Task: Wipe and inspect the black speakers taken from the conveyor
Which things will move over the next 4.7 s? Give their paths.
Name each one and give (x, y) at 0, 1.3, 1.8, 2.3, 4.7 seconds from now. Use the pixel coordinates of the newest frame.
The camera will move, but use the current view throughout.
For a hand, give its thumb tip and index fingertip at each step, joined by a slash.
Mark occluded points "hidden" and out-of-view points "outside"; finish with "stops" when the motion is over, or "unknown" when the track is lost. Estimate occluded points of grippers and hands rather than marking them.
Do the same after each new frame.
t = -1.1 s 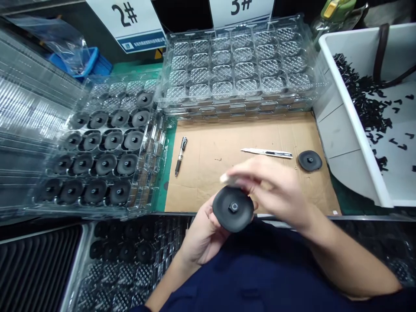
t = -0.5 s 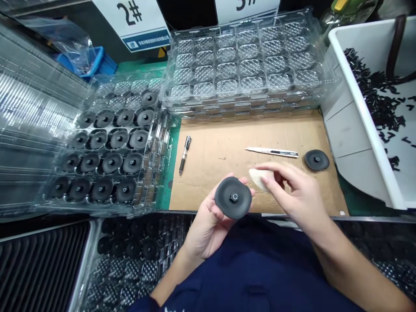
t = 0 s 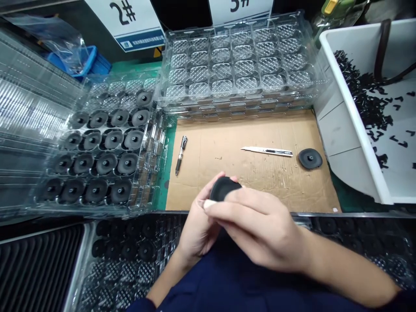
black round speaker: hidden (219, 201) (225, 205) stops
small white wiping pad: (209, 205) (234, 195) (224, 198) (224, 195) (229, 172)
right hand: (233, 210)/(215, 201) (246, 203)/(227, 199) (250, 200)/(234, 195) (242, 205)/(224, 199) (242, 174)/(227, 173)

